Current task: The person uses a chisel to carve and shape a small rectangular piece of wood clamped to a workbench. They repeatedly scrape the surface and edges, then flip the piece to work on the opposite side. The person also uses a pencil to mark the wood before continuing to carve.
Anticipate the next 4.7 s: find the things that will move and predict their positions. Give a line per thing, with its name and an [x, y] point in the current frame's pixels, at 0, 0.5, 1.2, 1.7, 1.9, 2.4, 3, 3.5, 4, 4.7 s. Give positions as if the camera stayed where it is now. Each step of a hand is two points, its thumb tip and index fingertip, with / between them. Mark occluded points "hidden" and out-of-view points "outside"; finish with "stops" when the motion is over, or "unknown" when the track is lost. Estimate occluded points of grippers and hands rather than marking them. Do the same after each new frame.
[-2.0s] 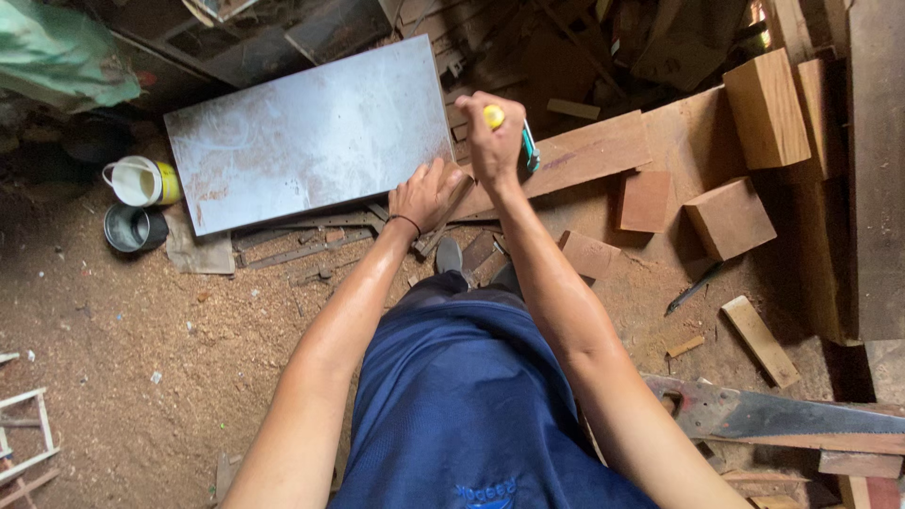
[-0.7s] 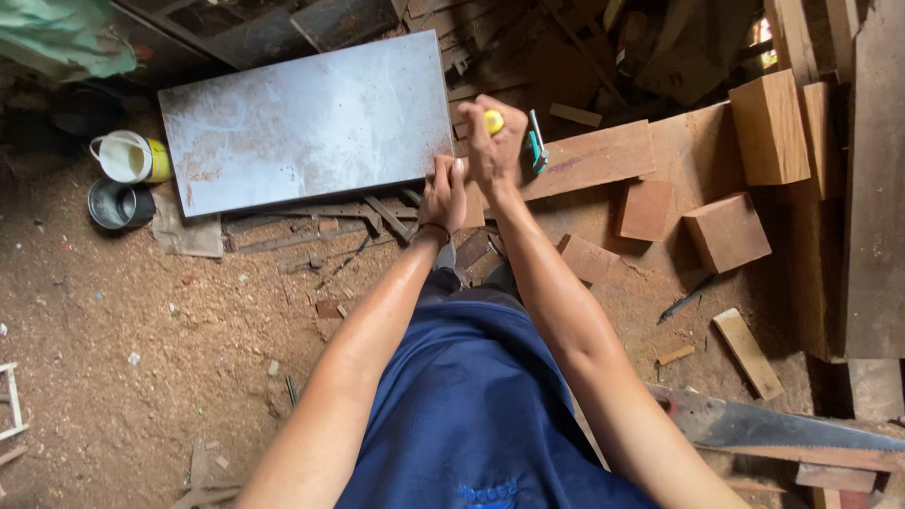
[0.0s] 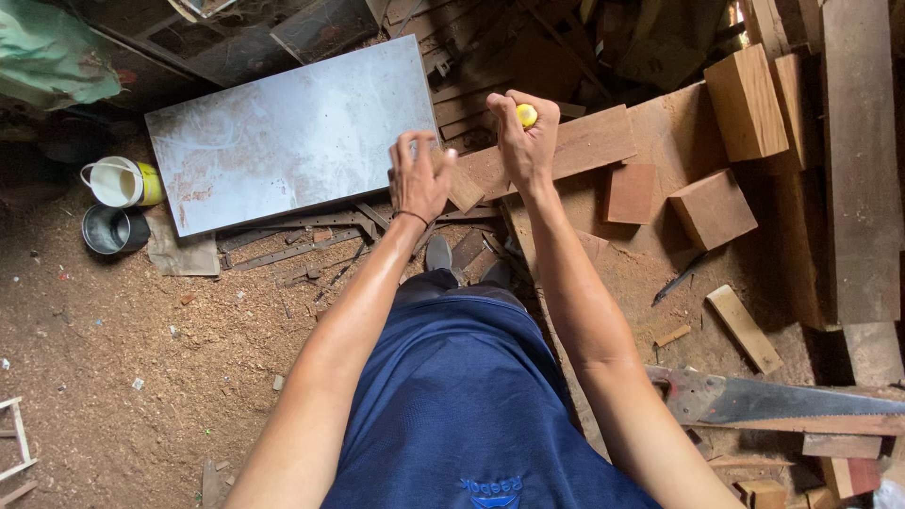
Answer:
yellow-handled carving tool: [525, 116] [512, 122] [497, 130] [472, 132] [500, 130] [502, 123] [505, 125] [478, 130] [516, 125] [513, 120]
left hand: [448, 154]/[431, 144] [452, 146]/[447, 159] [446, 147]/[443, 159] [446, 148]/[443, 160] [446, 147]/[443, 157] stops
right hand: [496, 90]/[501, 131] [484, 94]/[481, 133] [472, 110]/[471, 142] [449, 110]/[444, 130] [478, 106]/[471, 137] [483, 103]/[470, 125] [485, 104]/[473, 133] [458, 108]/[456, 133] [497, 100]/[488, 132] [491, 97]/[483, 126]

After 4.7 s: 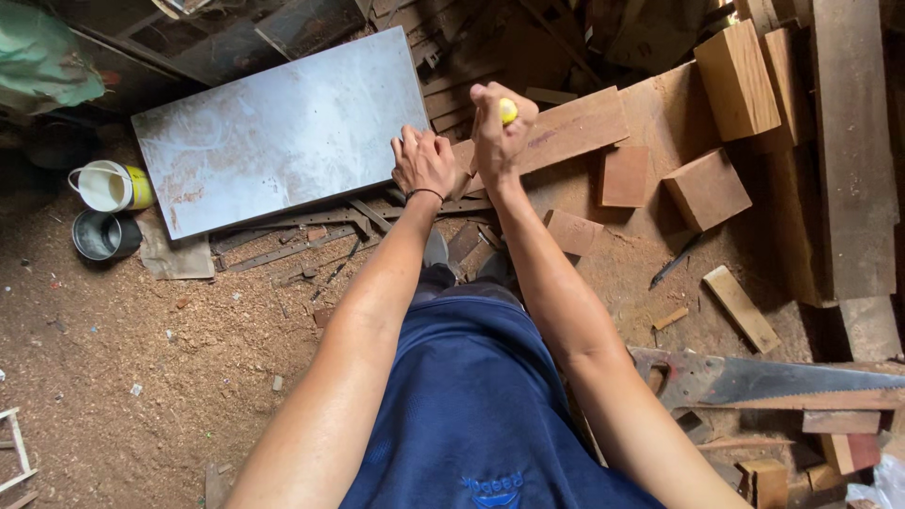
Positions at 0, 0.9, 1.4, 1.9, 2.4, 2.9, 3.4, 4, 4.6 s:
yellow-handled carving tool: [506, 112] [537, 117] [517, 108] [494, 109] [480, 112] [495, 112] [497, 114] [509, 99] [489, 121]
left hand: [440, 138]/[436, 148] [428, 211]/[447, 160] [450, 204]/[445, 151] [466, 197]/[442, 158] [466, 201]/[441, 162] [466, 200]/[441, 160] stops
right hand: [483, 89]/[476, 119] [516, 92]/[520, 131] [497, 79]/[484, 115] [463, 77]/[465, 121] [457, 88]/[454, 128] [473, 88]/[472, 127] [474, 89]/[471, 127] [487, 77]/[491, 124] [518, 40]/[518, 93]

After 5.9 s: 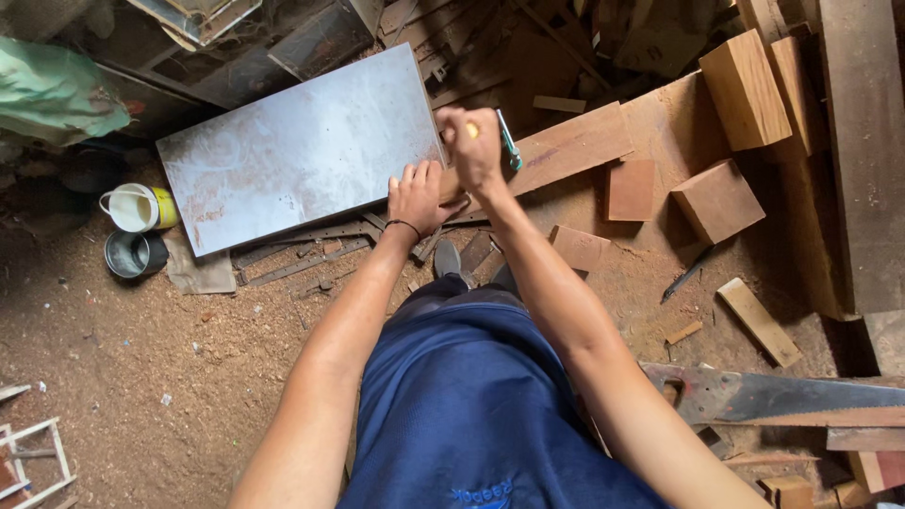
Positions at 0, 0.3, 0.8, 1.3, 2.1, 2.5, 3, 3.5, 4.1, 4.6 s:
yellow-handled carving tool: [471, 131] [520, 119] [493, 129] [475, 124] [459, 134] [462, 120] [460, 144] [468, 143] [472, 151] [489, 148]
small rectangular wood piece: [448, 187] [452, 180] [458, 201] [461, 205] [464, 209] [465, 206] [466, 208] [464, 201] stops
left hand: [470, 206]/[433, 175] [451, 158]/[418, 150] [442, 158]/[444, 159] [446, 155]/[446, 163] [449, 159]/[453, 165] [447, 158]/[452, 165] [449, 156]/[452, 159] [447, 159]/[452, 162] stops
right hand: [451, 107]/[449, 145] [504, 88]/[500, 134] [476, 99]/[479, 143] [458, 99]/[457, 139] [460, 103]/[458, 141] [468, 98]/[460, 133] [464, 117]/[454, 156] [466, 124]/[464, 154] [478, 124]/[470, 157] [502, 128]/[475, 154]

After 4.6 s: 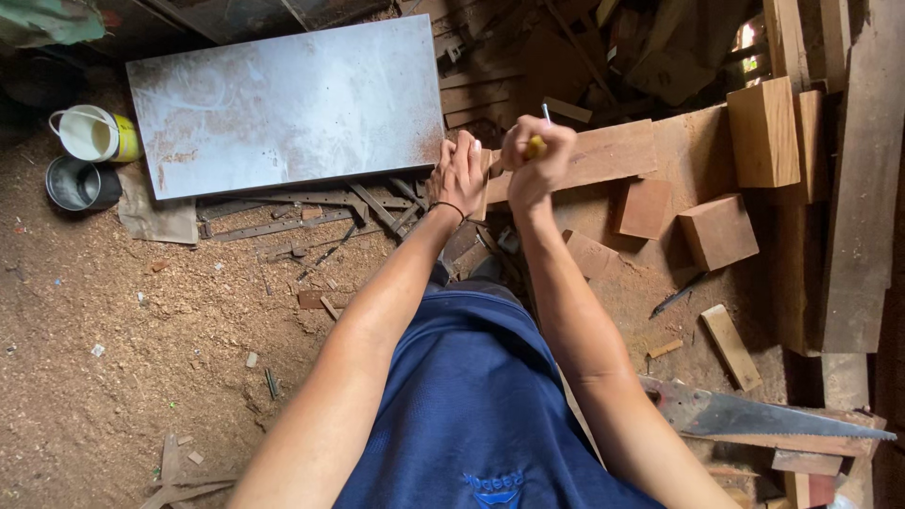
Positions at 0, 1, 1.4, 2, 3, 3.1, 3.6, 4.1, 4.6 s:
yellow-handled carving tool: [534, 147] [533, 153] [520, 150] [536, 146] [518, 143] [494, 145] [538, 133] [498, 150] [526, 152]
left hand: [474, 143]/[471, 150] [473, 137]/[471, 144] [488, 134]/[465, 140] [486, 129]/[466, 137] stops
right hand: [554, 130]/[519, 149] [552, 136]/[528, 167] [532, 127]/[513, 158] [550, 126]/[532, 161] [527, 119]/[514, 154] [506, 116]/[492, 153] [550, 112]/[533, 147] [508, 118]/[496, 154] [538, 129]/[521, 163]

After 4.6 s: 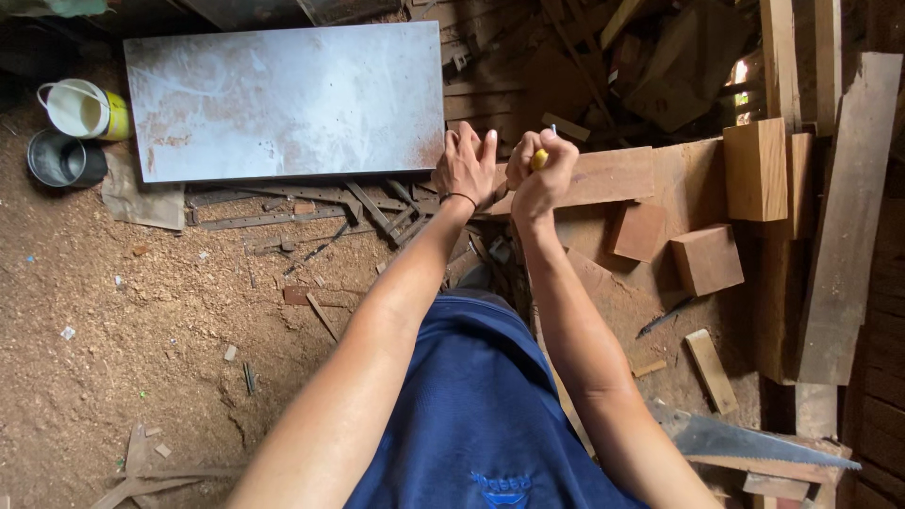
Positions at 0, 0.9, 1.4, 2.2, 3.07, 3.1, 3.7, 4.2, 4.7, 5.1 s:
yellow-handled carving tool: [539, 160] [550, 175] [562, 168] [577, 180] [542, 180] [542, 180] [513, 169] [540, 171] [540, 163] [538, 154]
small rectangular wood piece: [492, 185] [487, 189] [504, 183] [500, 185] [497, 195] [499, 195] [491, 207] [500, 199] [497, 193] [498, 190]
left hand: [492, 134]/[474, 142] [491, 149]/[464, 144] [505, 198]/[502, 194] [514, 180]/[507, 185] [507, 149]/[495, 160] [507, 149]/[494, 161] [503, 168]/[490, 174] [500, 151]/[486, 170] stops
right hand: [552, 138]/[533, 171] [578, 117]/[570, 160] [584, 123]/[559, 160] [594, 143]/[573, 188] [555, 148]/[539, 192] [554, 147]/[538, 192] [516, 139]/[509, 182] [554, 141]/[534, 181] [554, 137]/[536, 176] [550, 119]/[535, 165]

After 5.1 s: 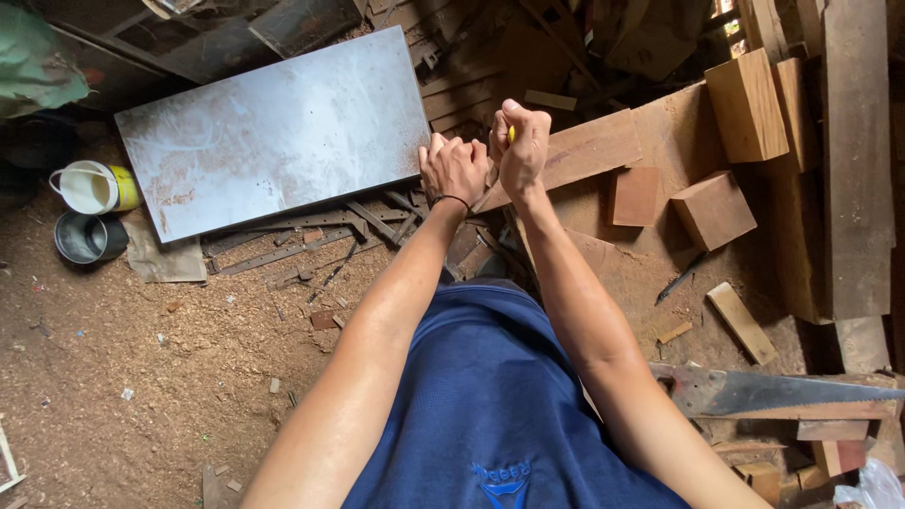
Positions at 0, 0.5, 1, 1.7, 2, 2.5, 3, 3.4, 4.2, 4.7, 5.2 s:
yellow-handled carving tool: [511, 136] [516, 140] [527, 134] [528, 150] [522, 146] [502, 138] [516, 139] [500, 148] [505, 154] [521, 159] [520, 145]
small rectangular wood piece: [485, 178] [489, 178] [491, 178] [489, 177] [487, 178] [480, 189] [485, 177] [483, 196] [484, 194] [485, 186] [487, 181]
right hand: [513, 99]/[510, 148] [539, 113]/[514, 153] [536, 104]/[529, 148] [539, 123]/[524, 163] [530, 117]/[520, 156] [508, 111]/[502, 150] [523, 107]/[511, 152] [511, 119]/[494, 156] [525, 133]/[498, 165] [530, 127]/[513, 171] [528, 109]/[518, 159]

